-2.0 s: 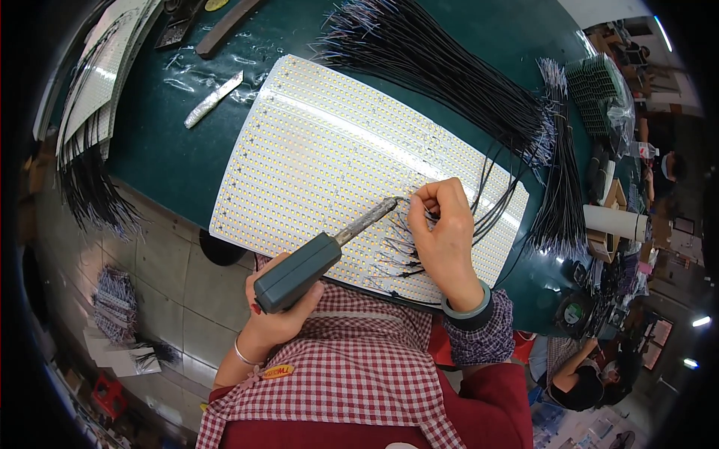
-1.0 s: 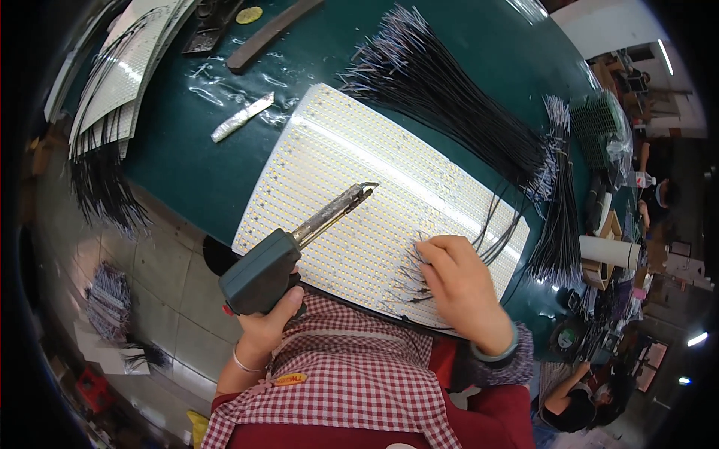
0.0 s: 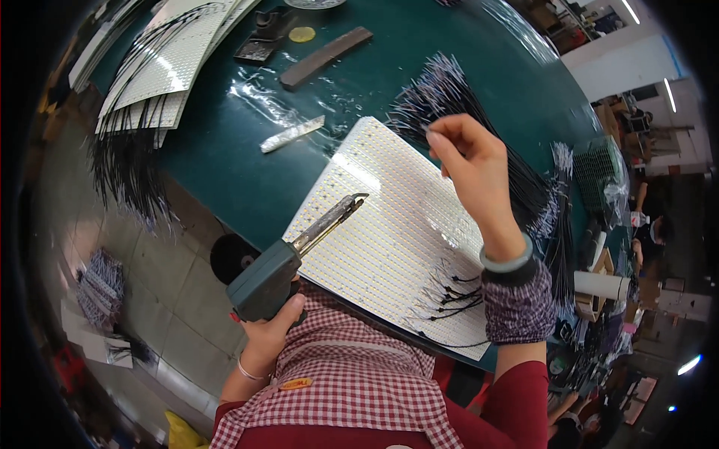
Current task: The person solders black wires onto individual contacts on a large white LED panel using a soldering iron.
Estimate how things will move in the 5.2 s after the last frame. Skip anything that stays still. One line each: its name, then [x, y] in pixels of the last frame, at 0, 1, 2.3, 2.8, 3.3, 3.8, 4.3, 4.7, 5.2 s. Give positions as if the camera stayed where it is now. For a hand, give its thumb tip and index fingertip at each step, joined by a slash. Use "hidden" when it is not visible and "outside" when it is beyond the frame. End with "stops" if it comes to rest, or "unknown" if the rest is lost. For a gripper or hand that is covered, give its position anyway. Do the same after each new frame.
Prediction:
dark green soldering gun: [273, 272] [351, 289] [347, 287] [356, 288] [352, 292] [342, 287] [301, 271] [277, 271] [310, 275]
black wire with stripped ends: [494, 191] [497, 205] [497, 208] [497, 207] [496, 208] [497, 204] hidden hidden hidden
black wire with stripped ends: hidden hidden hidden hidden hidden hidden hidden [465, 172] [492, 189]
left hand: [300, 299]/[283, 266] [363, 314]/[358, 292] [361, 313]/[356, 291] [366, 311]/[362, 293] [363, 316]/[360, 301] [359, 311]/[354, 291] [323, 297]/[313, 269] [305, 295]/[293, 273] [331, 304]/[323, 283]
right hand: [433, 140]/[434, 137] [449, 257]/[455, 259] [450, 256]/[457, 257] [449, 255]/[454, 256] [448, 255]/[453, 254] [450, 256]/[456, 253] [447, 168]/[449, 158] [411, 125]/[413, 121] [462, 212]/[465, 209]

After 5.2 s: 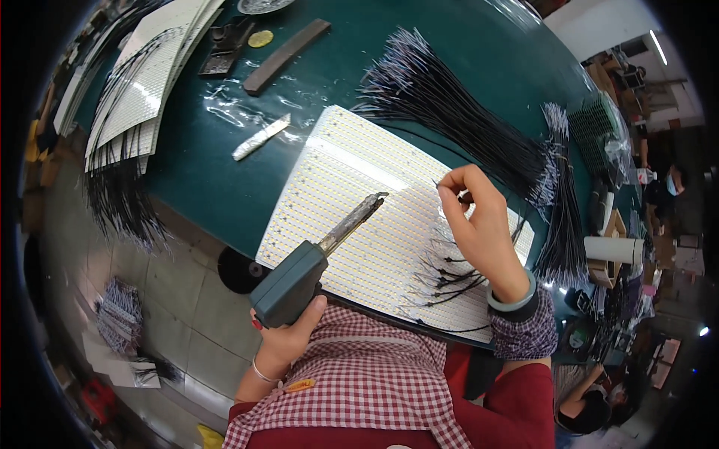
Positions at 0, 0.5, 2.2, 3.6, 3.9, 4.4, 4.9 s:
dark green soldering gun: [297, 275] [348, 275] [363, 273] [358, 269] [363, 269] [343, 272] [358, 269]
left hand: [321, 301]/[311, 281] [363, 299]/[357, 287] [373, 298]/[369, 285] [371, 295]/[365, 283] [374, 296]/[370, 284] [362, 299]/[354, 284] [371, 295]/[366, 282]
right hand: [442, 189]/[446, 186] [448, 224]/[452, 222] [450, 224]/[455, 222] [445, 225]/[450, 224] stops

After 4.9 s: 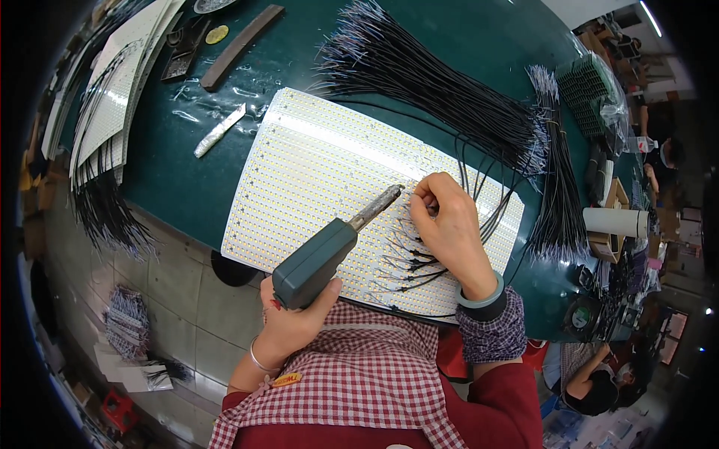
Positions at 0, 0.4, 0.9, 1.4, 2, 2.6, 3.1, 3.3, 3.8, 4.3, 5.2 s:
dark green soldering gun: [322, 255] [331, 256] [291, 251] [222, 235] [202, 245] [226, 238] [244, 233] [258, 239] [282, 233] [302, 230] [309, 217]
black wire with stripped ends: [455, 137] [455, 137] [455, 137] [458, 137] hidden hidden [476, 172] [476, 172] hidden hidden hidden
black wire with stripped ends: hidden hidden hidden hidden [431, 115] [468, 169] [497, 189] [506, 196] [465, 148] [464, 148] [470, 148]
left hand: [338, 282]/[332, 268] [340, 282]/[335, 269] [321, 282]/[306, 253] [253, 267]/[249, 240] [232, 270]/[223, 245] [258, 272]/[241, 234] [278, 272]/[262, 230] [293, 282]/[271, 233] [317, 275]/[297, 232] [336, 269]/[323, 238] [345, 258]/[327, 225]
right hand: [418, 196]/[424, 197] [417, 196]/[422, 194] [418, 196]/[423, 194] [417, 188]/[423, 186] [340, 106]/[341, 97] [418, 133]/[402, 118] unknown

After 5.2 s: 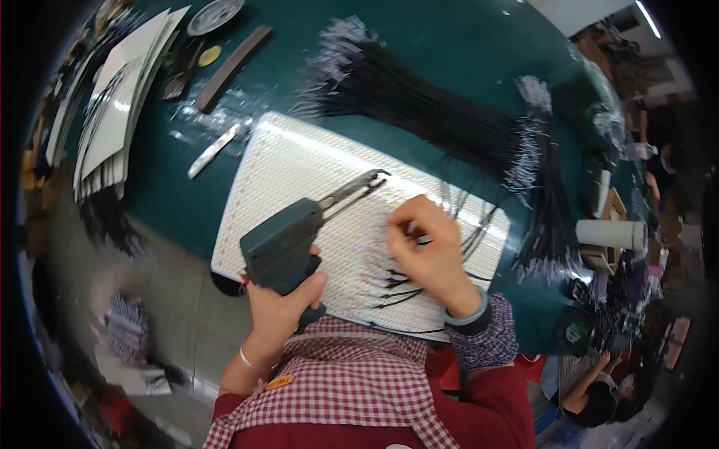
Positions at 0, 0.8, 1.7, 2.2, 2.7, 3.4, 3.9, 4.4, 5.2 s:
dark green soldering gun: [289, 238] [285, 220] [318, 222] [317, 227] [306, 260] [316, 265] [299, 265] stops
black wire with stripped ends: [445, 168] [470, 173] [457, 172] [449, 164] [441, 166] stops
left hand: [322, 276]/[306, 245] [324, 256]/[298, 217] [351, 261]/[334, 226] [343, 261]/[333, 238] [327, 287]/[316, 268] [328, 287]/[321, 278] [317, 290]/[309, 277] [319, 289]/[310, 274] [322, 293]/[314, 282]
right hand: [394, 229]/[396, 225] [353, 266]/[355, 261] [359, 261]/[360, 258] [408, 212]/[412, 210] [403, 214]/[408, 215] [403, 212]/[408, 212] [401, 211]/[407, 210] stops

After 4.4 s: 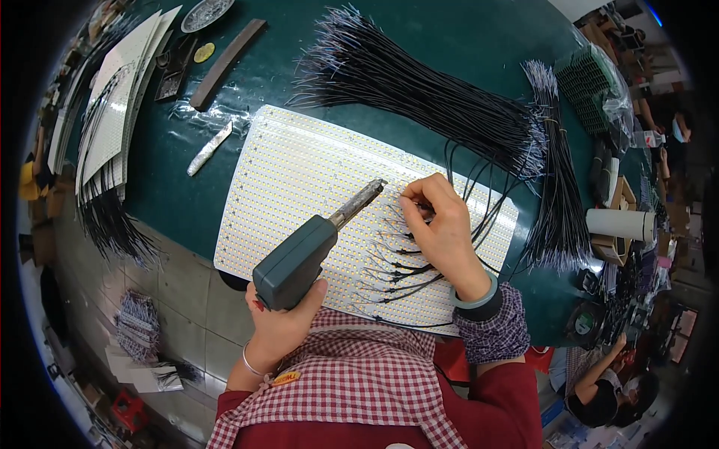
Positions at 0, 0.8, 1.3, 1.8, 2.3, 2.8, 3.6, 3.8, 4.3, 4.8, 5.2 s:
dark green soldering gun: [302, 256] [306, 258] [263, 249] [226, 250] [212, 253] [234, 245] [287, 238] [292, 237] [304, 237] [305, 237] [319, 238]
black wire with stripped ends: hidden hidden hidden hidden [444, 101] [488, 136] [481, 166] stops
left hand: [324, 283]/[314, 268] [327, 288]/[318, 276] [299, 279]/[280, 245] [260, 271]/[236, 242] [245, 272]/[222, 245] [272, 272]/[247, 241] [317, 270]/[300, 241] [321, 269]/[305, 241] [326, 269]/[312, 243] [329, 269]/[315, 244] [334, 269]/[323, 252]
right hand: [405, 201]/[411, 198] [405, 198]/[414, 196] [404, 203]/[412, 198] [363, 92]/[367, 83] [352, 60]/[355, 57] [445, 67]/[446, 65] [415, 189]/[417, 190] stops

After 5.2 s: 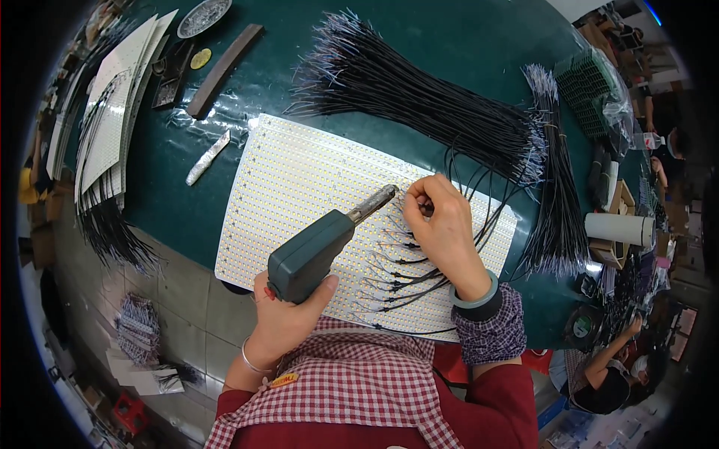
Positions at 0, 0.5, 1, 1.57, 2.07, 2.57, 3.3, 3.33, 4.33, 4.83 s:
dark green soldering gun: [318, 249] [317, 252] [311, 251] [317, 251] [314, 253] [295, 253] [232, 265] [230, 265] [282, 251] [326, 238]
black wire with stripped ends: hidden hidden hidden hidden hidden hidden [433, 108] [432, 107] [491, 203] [485, 177]
left hand: [333, 280]/[322, 263] [333, 281]/[324, 272] [331, 281]/[323, 268] [332, 279]/[325, 270] [331, 282]/[323, 272] [322, 282]/[309, 261] [267, 286]/[245, 259] [264, 286]/[244, 260] [309, 284]/[294, 256] [339, 266]/[331, 259]
right hand: [409, 198]/[416, 197] [410, 198]/[415, 197] [412, 194]/[417, 193] [407, 197]/[412, 197] [406, 195]/[411, 196] [407, 196]/[413, 195] [338, 77]/[341, 72] [337, 76]/[340, 71] [418, 176]/[425, 175] [417, 184]/[424, 184]

